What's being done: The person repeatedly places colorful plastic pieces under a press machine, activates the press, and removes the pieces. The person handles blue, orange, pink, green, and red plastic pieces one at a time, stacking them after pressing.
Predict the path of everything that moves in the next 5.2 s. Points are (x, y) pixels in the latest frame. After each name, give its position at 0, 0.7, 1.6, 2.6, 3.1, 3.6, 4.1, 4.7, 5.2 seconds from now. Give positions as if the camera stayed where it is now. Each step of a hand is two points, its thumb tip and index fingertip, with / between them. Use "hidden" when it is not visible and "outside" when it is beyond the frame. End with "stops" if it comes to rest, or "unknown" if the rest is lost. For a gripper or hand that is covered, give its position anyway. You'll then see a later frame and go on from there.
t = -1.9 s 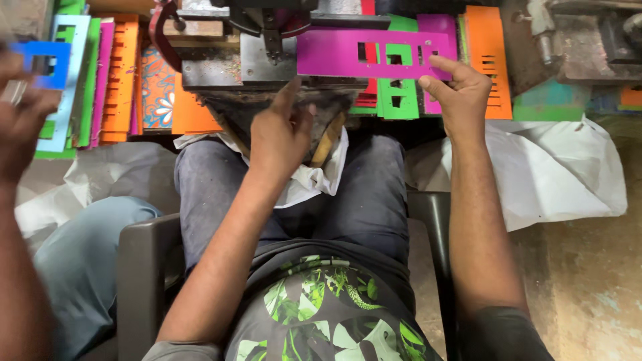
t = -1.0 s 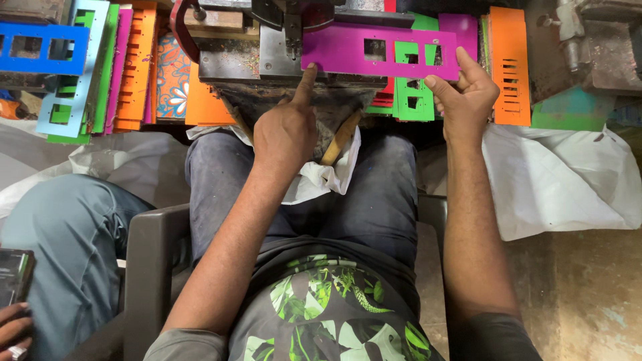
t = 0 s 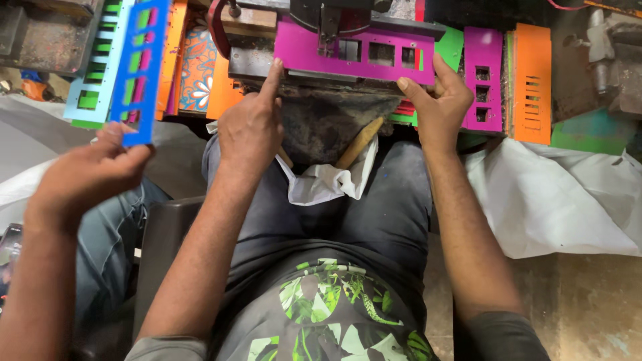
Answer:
left hand: (276, 104)/(276, 60) (278, 105)/(278, 61) (281, 102)/(278, 58) (279, 102)/(279, 57) (280, 101)/(280, 57) (283, 95)/(280, 58) (282, 66)/(277, 58) (283, 33)/(276, 44) (284, 34)/(275, 42)
right hand: (402, 81)/(432, 52) (403, 80)/(430, 51) (401, 78)/(419, 49) (400, 80)/(415, 52) (402, 79)/(420, 49) (402, 80)/(420, 49) (401, 78)/(424, 47) (427, 64)/(435, 48) (427, 65)/(438, 48)

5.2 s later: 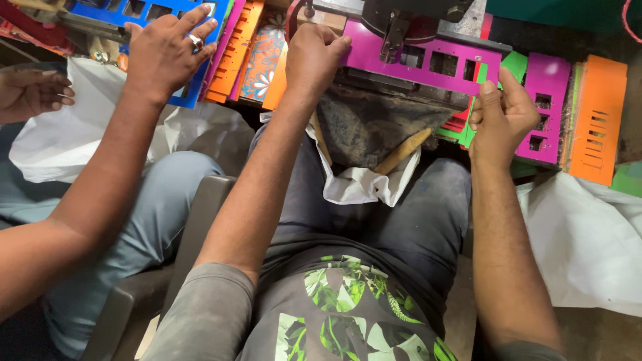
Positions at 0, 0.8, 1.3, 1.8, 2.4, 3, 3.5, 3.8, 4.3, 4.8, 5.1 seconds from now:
pink plastic plate with square cutouts: (420, 58) (382, 143) (233, 120) (282, 83) (282, 95) (288, 91) stops
pink plastic plate with square cutouts: (543, 107) (543, 107) (543, 107) (543, 107) (543, 107) (568, 118) (436, 161) (470, 114) (465, 77) stops
left hand: (349, 39)/(338, 46) (316, 152)/(313, 167) (222, 151)/(224, 158) (288, 100)/(277, 106) (291, 92)/(272, 91) (270, 86)/(262, 90) (399, 152)/(403, 160) (411, 97)/(421, 108) (390, 127)/(396, 77) (387, 123)/(391, 77) (386, 124)/(390, 79)
right hand: (485, 84)/(499, 68) (463, 128)/(462, 112) (395, 161)/(388, 141) (515, 158)/(524, 146) (511, 145)/(548, 147) (551, 137)/(562, 132) (473, 222)/(491, 188) (527, 171)/(544, 148) (516, 117)/(544, 93) stops

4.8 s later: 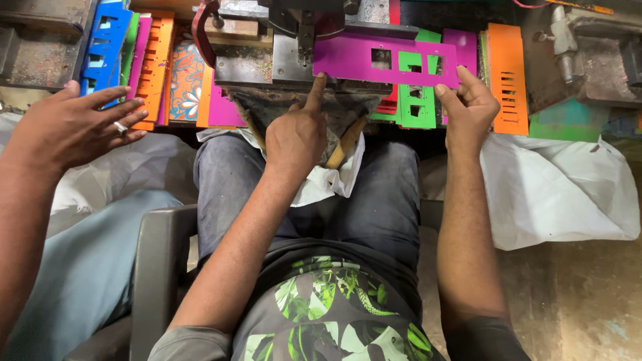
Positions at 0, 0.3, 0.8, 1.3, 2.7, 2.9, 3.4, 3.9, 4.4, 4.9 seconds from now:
pink plastic plate with square cutouts: (386, 60) (386, 60) (385, 61) (334, 54) stops
left hand: (325, 117)/(317, 73) (324, 119)/(317, 74) (323, 119)/(316, 73) (270, 114)/(264, 68) (259, 111)/(265, 68) (264, 107)/(265, 67) (263, 107)/(265, 67) (265, 108)/(265, 66) (267, 110)/(265, 67) (259, 78)/(252, 57)
right hand: (439, 89)/(456, 69) (439, 87)/(457, 67) (439, 87)/(455, 68) (391, 81)/(409, 60) (389, 78)/(403, 53) (390, 79)/(404, 54) stops

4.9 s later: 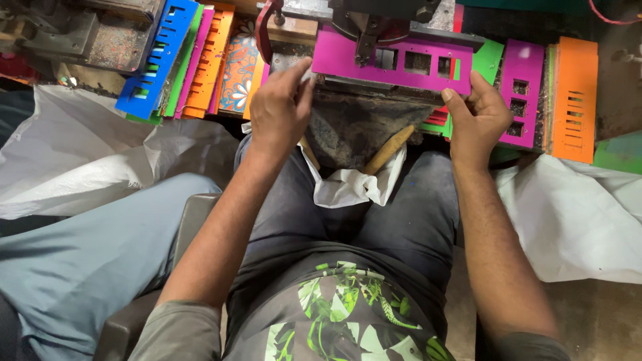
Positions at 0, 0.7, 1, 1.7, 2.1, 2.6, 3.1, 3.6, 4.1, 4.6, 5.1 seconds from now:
pink plastic plate with square cutouts: (392, 59) (394, 59) (395, 59) (396, 60) (393, 67) (273, 206) (239, 90) (273, 104) stops
green plastic plate with square cutouts: (485, 64) (485, 64) (485, 64) (485, 64) (485, 64) (485, 64) (485, 64) (485, 64) (504, 67) (437, 134) (459, 78)
left hand: (310, 80)/(307, 59) (316, 53)/(316, 54) (318, 50)/(317, 53) (320, 51)/(317, 55) (320, 61)/(312, 55) (219, 199)/(225, 199) (220, 113)/(220, 109) (260, 106)/(250, 97) (250, 113)/(243, 111) (363, 107)/(377, 118) (391, 111)/(369, 111)
right hand: (448, 93)/(467, 70) (459, 85)/(472, 69) (460, 86)/(471, 71) (464, 85)/(472, 72) (463, 92)/(474, 77) (376, 170)/(371, 143) (431, 167)/(440, 150) (463, 129)/(495, 128) (489, 118)/(505, 113) (476, 203)/(482, 165) (500, 118)/(512, 100)

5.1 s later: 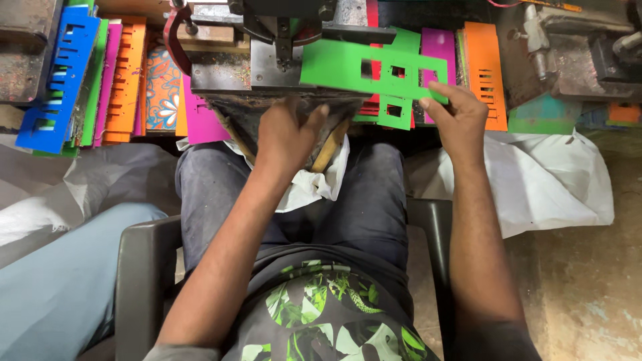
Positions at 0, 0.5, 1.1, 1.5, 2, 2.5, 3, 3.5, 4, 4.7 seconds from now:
green plastic plate with square cutouts: (374, 70) (372, 65) (380, 72) (374, 72) (356, 71) (309, 64) stops
left hand: (325, 108)/(305, 111) (309, 128)/(296, 78) (303, 127)/(296, 79) (304, 126)/(297, 79) (300, 126)/(286, 77) (253, 115)/(244, 74) stops
right hand: (424, 101)/(431, 84) (415, 88)/(435, 65) (417, 85)/(438, 63) (417, 85)/(437, 64) (407, 86)/(423, 64) (369, 84)/(389, 64) stops

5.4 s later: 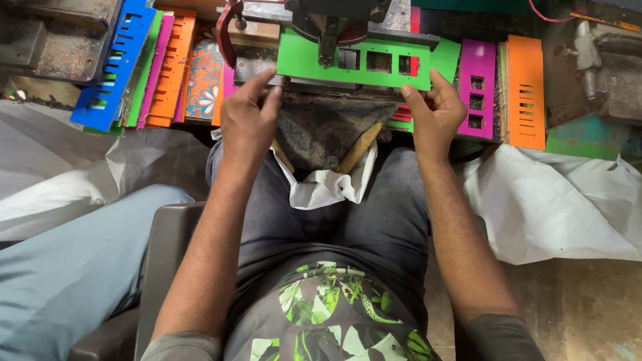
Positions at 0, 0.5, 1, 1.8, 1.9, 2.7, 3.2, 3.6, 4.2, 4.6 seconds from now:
green plastic plate with square cutouts: (353, 59) (354, 60) (356, 58) (357, 57) (358, 58) (356, 64) (291, 144) (232, 145) (203, 71) (220, 92)
left hand: (277, 91)/(271, 69) (276, 58)/(270, 54) (276, 57)/(273, 56) (277, 54)/(277, 57) (279, 54)/(277, 57) (281, 59)/(279, 66) (207, 143)/(209, 144) (211, 147)/(209, 143) (199, 70)/(206, 69) (225, 78)/(219, 68)
right hand: (409, 87)/(429, 67) (434, 76)/(430, 67) (432, 76)/(430, 65) (434, 76)/(432, 65) (434, 76)/(432, 65) (431, 81)/(432, 69) (363, 171)/(362, 163) (260, 187)/(262, 181) (341, 170)/(339, 170) (453, 127)/(482, 124)

